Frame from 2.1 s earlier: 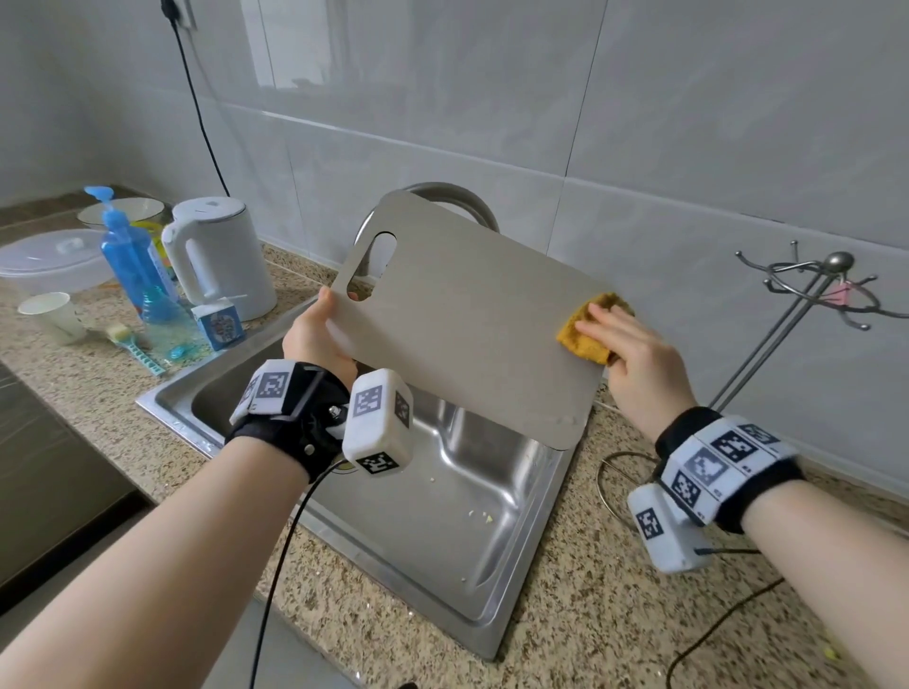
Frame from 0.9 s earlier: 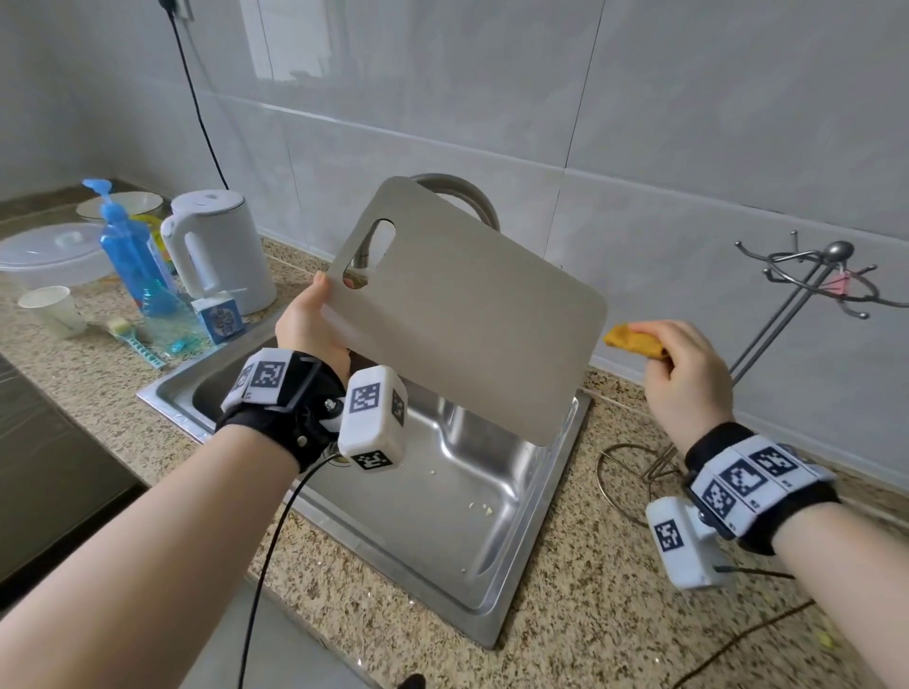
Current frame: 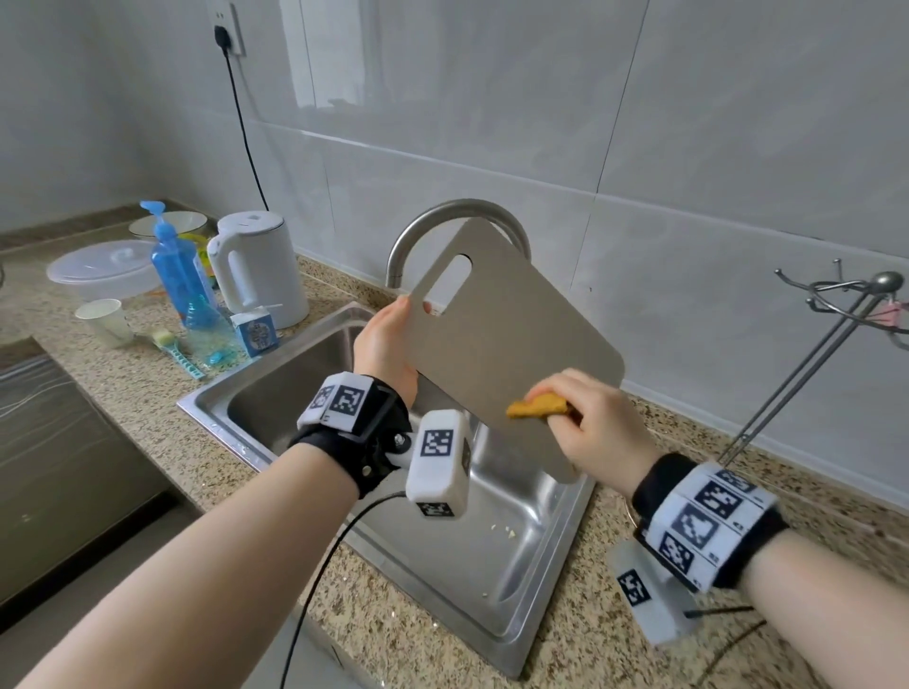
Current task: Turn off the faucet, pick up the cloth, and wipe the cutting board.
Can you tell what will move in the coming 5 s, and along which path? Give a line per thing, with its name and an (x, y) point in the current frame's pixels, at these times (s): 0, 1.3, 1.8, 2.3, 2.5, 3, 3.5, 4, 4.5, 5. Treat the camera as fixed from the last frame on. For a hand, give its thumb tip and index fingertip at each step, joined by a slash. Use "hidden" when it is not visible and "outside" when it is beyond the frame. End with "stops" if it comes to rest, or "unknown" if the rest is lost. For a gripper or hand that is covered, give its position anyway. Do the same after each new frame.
grey cutting board: (511, 345) (489, 420) (497, 405) (532, 384) (531, 385) (526, 409) (537, 424) (515, 403) (539, 417) (523, 393)
yellow cloth: (540, 406) (550, 429) (559, 380) (605, 351) (608, 345) (611, 358) (501, 307) (580, 289) (558, 292) (620, 304)
left hand: (415, 302)/(424, 302) (504, 324)/(510, 320) (503, 317)/(525, 301) (423, 365)/(413, 351) (445, 348)/(441, 352) (451, 318)/(463, 325) (479, 318)/(496, 322) (434, 299)/(455, 299) (472, 312)/(487, 315) (440, 297)/(458, 301)
right hand: (551, 405)/(528, 405) (536, 401)/(516, 405) (568, 353)/(551, 340) (616, 326)/(595, 302) (617, 319)/(597, 304) (632, 331)/(596, 319) (521, 307)/(493, 314) (603, 307)/(573, 320) (583, 296)/(548, 302) (640, 318)/(603, 323)

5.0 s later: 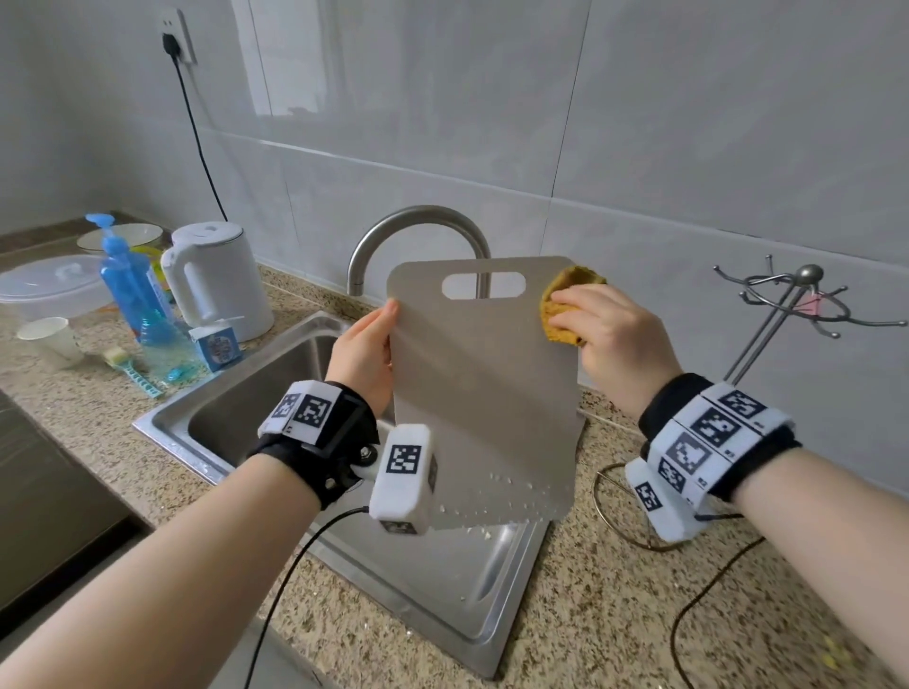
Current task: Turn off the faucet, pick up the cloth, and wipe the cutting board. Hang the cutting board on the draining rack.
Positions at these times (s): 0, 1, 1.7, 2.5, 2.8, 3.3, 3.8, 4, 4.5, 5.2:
grey cutting board: (483, 393) (485, 368) (479, 331) (466, 308) (452, 315) (484, 353) (497, 341) (510, 375) (573, 427) (617, 446)
yellow cloth: (568, 303) (564, 368) (533, 418) (508, 436) (544, 426) (579, 430) (577, 518) (620, 512) (801, 530) (836, 548)
left hand: (397, 303)/(415, 306) (390, 296)/(403, 299) (359, 286)/(383, 295) (338, 298)/(366, 301) (331, 298)/(362, 304) (381, 305)/(403, 315) (384, 322)/(409, 331) (426, 322)/(435, 331) (529, 341)/(540, 347) (580, 343)/(585, 345)
right hand: (587, 315)/(555, 321) (588, 378)/(556, 385) (545, 476)/(534, 471) (525, 474)/(504, 473) (562, 461)/(546, 462) (609, 437)/(573, 454) (601, 523)/(576, 529) (636, 513)/(603, 511) (821, 526)/(798, 517) (769, 425)/(749, 428)

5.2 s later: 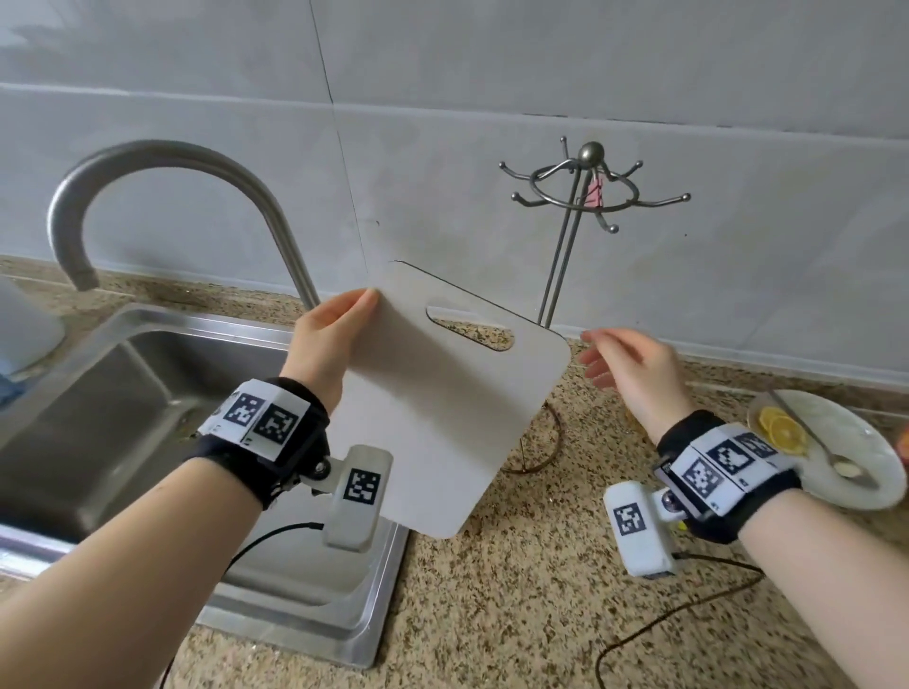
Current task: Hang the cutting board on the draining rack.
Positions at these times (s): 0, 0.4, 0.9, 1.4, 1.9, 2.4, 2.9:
grey cutting board: (440, 401) (461, 403) (460, 465) (614, 555) (609, 484) (572, 376) (580, 369)
yellow cloth: (664, 440) (679, 457) stops
left hand: (373, 292)/(383, 292) (405, 284)/(419, 290) (465, 356)/(486, 346) (500, 389)/(529, 398) (503, 318)/(478, 285) (485, 251)/(478, 260) (506, 255)/(502, 266)
right hand: (592, 334)/(577, 341) (576, 338)/(571, 310) (539, 315)/(534, 360) (670, 456)/(655, 473) (741, 304)/(729, 284) (677, 203)/(655, 189) (685, 215)/(662, 199)

